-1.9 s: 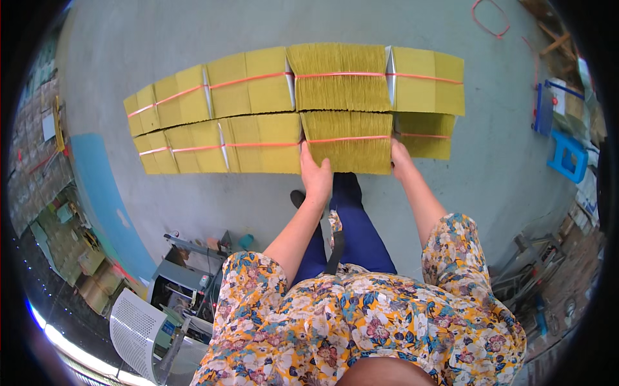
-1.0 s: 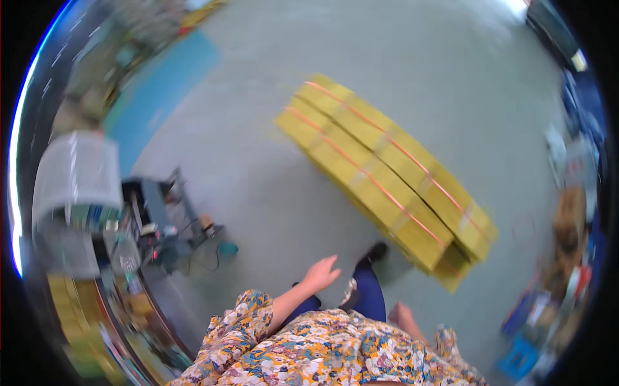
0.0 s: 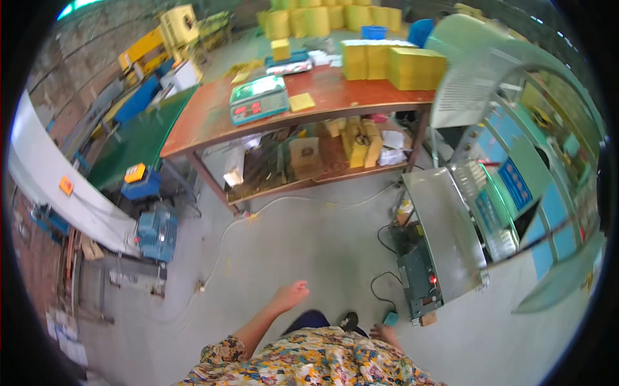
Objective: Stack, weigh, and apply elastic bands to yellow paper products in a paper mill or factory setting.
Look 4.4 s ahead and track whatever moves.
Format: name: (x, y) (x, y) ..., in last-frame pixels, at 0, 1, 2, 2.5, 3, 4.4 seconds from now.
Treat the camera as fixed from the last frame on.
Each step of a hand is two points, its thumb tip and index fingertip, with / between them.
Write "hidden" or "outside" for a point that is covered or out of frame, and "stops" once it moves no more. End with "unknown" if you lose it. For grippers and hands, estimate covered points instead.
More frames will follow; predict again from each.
white paper sheet: hidden (263, 91) (274, 95) (275, 95) (272, 94) (274, 78)
white paper sheet: hidden hidden (284, 85) (283, 86) (278, 83) (284, 70)
left hand: (307, 291)/(304, 284) (273, 94)/(257, 93) (282, 85)/(278, 89) (278, 88)/(279, 85) (280, 83)/(279, 85) (282, 73)/(282, 70)
right hand: (377, 325)/(373, 325) (311, 118)/(305, 122) (288, 83)/(283, 85) (285, 85)/(282, 84) (282, 86)/(280, 84) (286, 70)/(287, 74)

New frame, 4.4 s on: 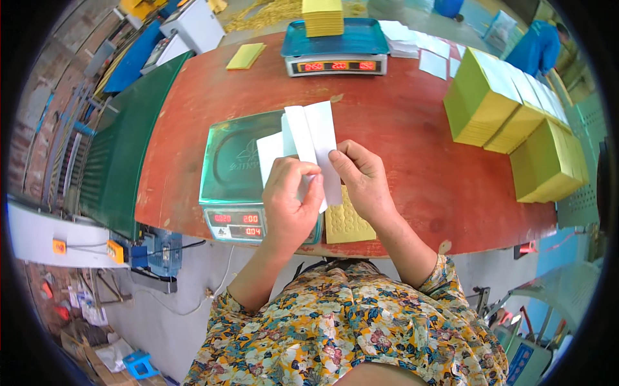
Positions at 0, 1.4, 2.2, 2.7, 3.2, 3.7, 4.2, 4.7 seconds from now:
yellow paper stack: (542, 169) (542, 169) (542, 169) (542, 169) (542, 169) (535, 166) (500, 236) (479, 217)
white paper sheet: (298, 150) (554, 131) (543, 136) (542, 135) (549, 142) (539, 144) (505, 225) (412, 184)
white paper sheet: (324, 150) (471, 219) (471, 222) (471, 222) (499, 237) (515, 203) (473, 288) (509, 277)
left hand: (317, 178)/(318, 174) (564, 122)/(562, 117) (545, 134)/(542, 135) (544, 134)/(541, 134) (563, 131)/(560, 124) (554, 145)/(550, 138) (533, 231)/(543, 220) (448, 188)/(452, 167)
right hand: (330, 156)/(333, 164) (483, 218)/(483, 217) (480, 219)/(481, 217) (480, 220)/(480, 218) (508, 227)/(508, 224) (526, 208)/(527, 201) (479, 273)/(471, 276) (512, 253)/(504, 261)

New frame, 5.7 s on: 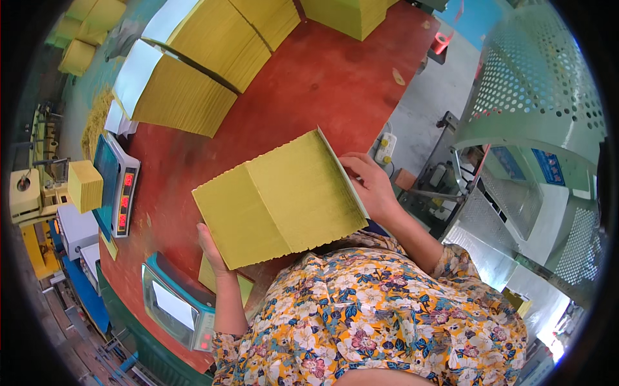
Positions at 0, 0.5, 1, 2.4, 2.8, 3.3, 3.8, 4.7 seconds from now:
yellow paper stack: (280, 200) (280, 200) (280, 201) (283, 195) (384, 244) (485, 257) (497, 252) (507, 247)
white paper sheet: hidden hidden hidden hidden (296, 206) (449, 224) (457, 234) (487, 236)
white paper sheet: (344, 174) (343, 174) (355, 180) (340, 157) (459, 260) hidden hidden hidden
left hand: (199, 224)/(221, 214) (203, 224)/(218, 213) (202, 223)/(219, 214) (225, 198)/(238, 196) (308, 245)/(309, 221) (444, 241)/(449, 231) (457, 247)/(463, 235) (491, 241)/(491, 225)
right hand: (351, 177)/(338, 160) (351, 171)/(339, 155) (353, 160)/(351, 164) (343, 160)/(331, 150) (447, 250)/(451, 230) (504, 271)/(506, 270) (516, 268)/(519, 264) (526, 257)/(542, 240)

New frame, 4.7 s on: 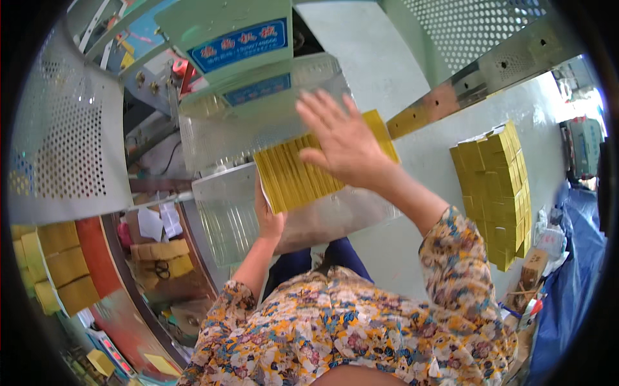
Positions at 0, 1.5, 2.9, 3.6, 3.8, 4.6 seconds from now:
yellow paper stack: (321, 162) (321, 159) (305, 199) (308, 197) (312, 163) (312, 138)
white paper sheet: hidden (405, 168) (349, 159) hidden hidden hidden
left hand: (270, 191)/(266, 173) (267, 188)/(264, 172) (240, 213)/(251, 210) (247, 212)/(263, 199) (250, 170)/(268, 158) (269, 144)/(273, 131)
right hand: (308, 161)/(306, 112) (404, 182)/(411, 161) (359, 173)/(350, 174) (356, 167)/(344, 156) (365, 135)/(351, 125) (364, 116)/(349, 114)

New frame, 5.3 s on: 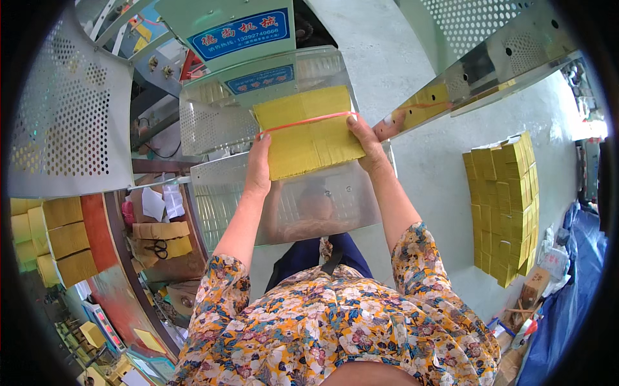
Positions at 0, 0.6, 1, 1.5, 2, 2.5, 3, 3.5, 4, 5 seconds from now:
yellow paper stack: (309, 132) (298, 137) (292, 176) (293, 179) (288, 175) (327, 224) (456, 279) (502, 291) (521, 291) (516, 270)
white paper sheet: hidden (342, 112) (342, 150) (337, 150) (332, 149) (365, 203) hidden hidden hidden hidden
left hand: (264, 138)/(275, 129) (254, 141)/(266, 131) (243, 187)/(247, 183) (243, 185)/(244, 184) (237, 166)/(251, 167) (302, 199)/(314, 199) (470, 259)/(467, 258) (517, 271)/(511, 275) (529, 276)/(522, 275) (517, 267)/(518, 256)
right hand: (347, 119)/(340, 109) (338, 117)/(332, 106) (345, 163)/(336, 157) (347, 159)/(344, 161) (339, 156)/(337, 152) (367, 215)/(363, 207) (457, 283)/(456, 275) (487, 304)/(488, 298) (513, 303)/(513, 299) (507, 278)/(506, 274)

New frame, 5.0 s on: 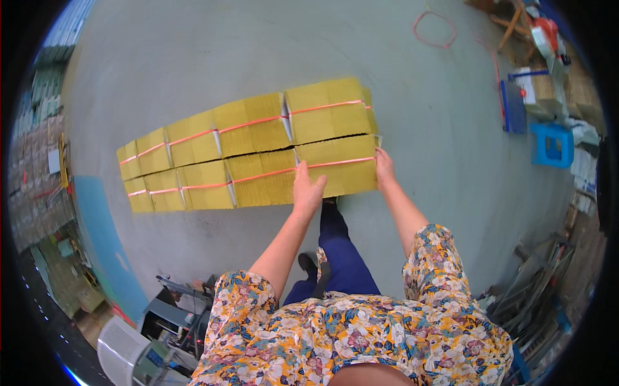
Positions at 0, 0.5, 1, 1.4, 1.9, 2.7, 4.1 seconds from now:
left hand: (321, 177)/(300, 162) (269, 307)/(269, 299) (298, 368)/(300, 362) (297, 378)/(297, 373) outside outside outside
right hand: (375, 151)/(370, 147) (315, 234)/(313, 229) (270, 341)/(271, 338) (253, 352)/(255, 351) (265, 383)/(268, 381) outside outside

